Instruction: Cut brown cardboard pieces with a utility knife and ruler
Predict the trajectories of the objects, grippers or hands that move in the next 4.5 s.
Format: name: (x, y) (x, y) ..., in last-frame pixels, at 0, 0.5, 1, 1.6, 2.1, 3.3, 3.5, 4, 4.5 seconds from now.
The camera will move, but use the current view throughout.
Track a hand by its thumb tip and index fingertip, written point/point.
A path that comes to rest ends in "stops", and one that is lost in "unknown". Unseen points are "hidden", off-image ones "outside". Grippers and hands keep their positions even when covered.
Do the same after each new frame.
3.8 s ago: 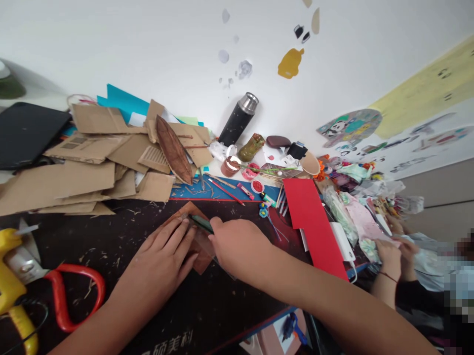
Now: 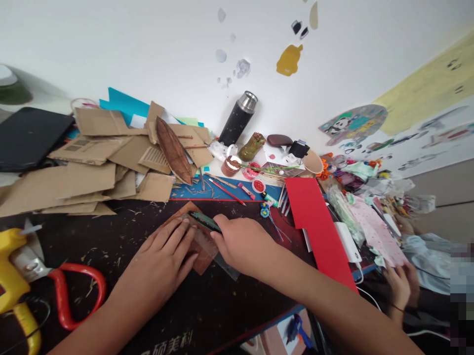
green and black utility knife: (210, 224) (207, 224) (208, 225) (206, 225) (211, 227) (210, 225) (209, 225) (219, 227) (214, 239)
right hand: (213, 234)/(218, 228) (211, 234)/(214, 230) (214, 235)/(215, 229) (214, 239)/(213, 231) (214, 235)/(218, 230) (214, 235)/(216, 230) (215, 237)/(217, 232) (221, 236)/(219, 233) (215, 255)/(217, 239)

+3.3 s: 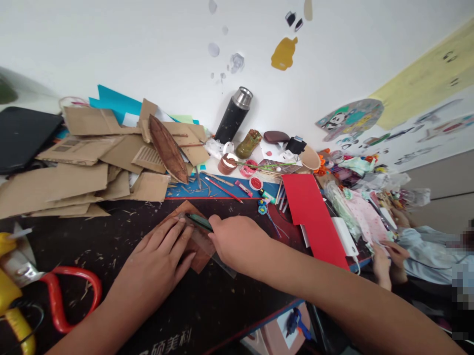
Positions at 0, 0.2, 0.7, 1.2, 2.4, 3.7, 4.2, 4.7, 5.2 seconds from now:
brown-painted rectangular cardboard piece: (183, 238) (183, 238) (183, 238) (183, 238) (198, 229) (192, 208) (193, 214) (199, 210) (198, 193)
green and black utility knife: (206, 224) (206, 223) (216, 226) (211, 238) (230, 212) (211, 180) (211, 180) (211, 180) hidden
clear plastic ruler: (210, 248) (210, 248) (210, 248) (203, 243) hidden hidden hidden hidden (241, 225)
left hand: (191, 251)/(192, 228) (191, 252)/(191, 227) (191, 251)/(192, 228) (194, 251)/(190, 231) (175, 230)/(169, 228) (169, 205)/(163, 202) (171, 214)/(171, 209) (185, 219)/(183, 216) (190, 214)/(183, 214)
right hand: (211, 234)/(213, 228) (212, 235)/(214, 230) (218, 234)/(216, 232) (213, 254)/(214, 237) (229, 222)/(225, 213) (223, 198)/(213, 205) (223, 198)/(214, 206) (227, 196)/(219, 202) (207, 208)/(204, 223)

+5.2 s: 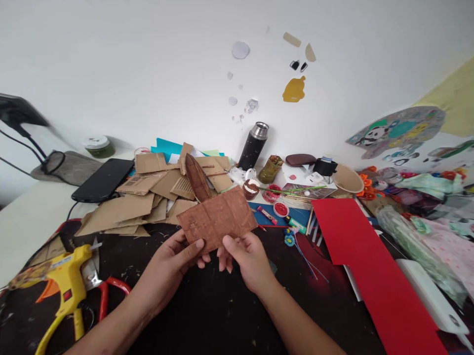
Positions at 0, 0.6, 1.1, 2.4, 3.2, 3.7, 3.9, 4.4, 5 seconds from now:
brown-painted rectangular cardboard piece: (218, 219) (212, 223) (211, 226) (211, 230) (215, 225) (214, 228) stops
left hand: (208, 240)/(205, 240) (207, 241)/(204, 244) (208, 248)/(202, 246) (203, 248)/(183, 261) (208, 247)/(201, 249) (209, 246)/(200, 249) (208, 246)/(199, 247) (209, 248)/(200, 246) (205, 242)/(197, 242)
right hand: (224, 236)/(223, 250) (209, 243)/(212, 253) (210, 247)/(213, 253) (211, 248)/(212, 253) (212, 250)/(215, 253) (205, 255)/(213, 262) (207, 256)/(214, 264) (206, 256)/(213, 261) (203, 257)/(215, 267)

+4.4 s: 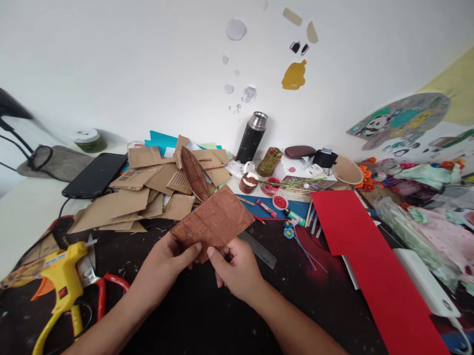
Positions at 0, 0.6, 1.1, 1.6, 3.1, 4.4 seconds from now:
brown-painted rectangular cardboard piece: (213, 223) (212, 225) (218, 234) (218, 235) (217, 233) (191, 242)
left hand: (207, 242)/(198, 240) (202, 237)/(195, 237) (202, 239)/(203, 235) (203, 240)/(202, 238) (182, 223)/(187, 220) (183, 259)/(176, 256)
right hand: (204, 250)/(211, 255) (200, 251)/(213, 260) (213, 240)/(223, 259) (208, 242)/(218, 262) (229, 228)/(223, 246) (221, 242)/(221, 228)

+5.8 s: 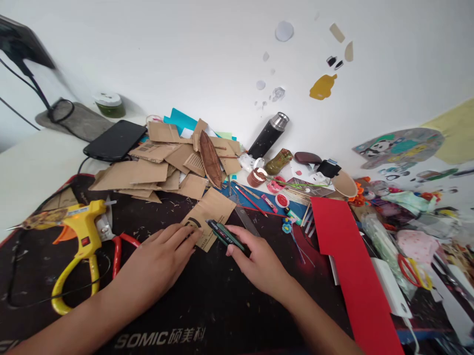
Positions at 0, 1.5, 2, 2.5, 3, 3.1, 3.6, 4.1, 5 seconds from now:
green and black utility knife: (228, 237) (216, 234) (215, 234) (214, 233) (214, 234) (214, 235) (215, 236) (218, 238) (222, 245)
left hand: (187, 248)/(203, 234) (187, 257)/(200, 244) (186, 259)/(201, 244) (185, 260)/(200, 245) stops

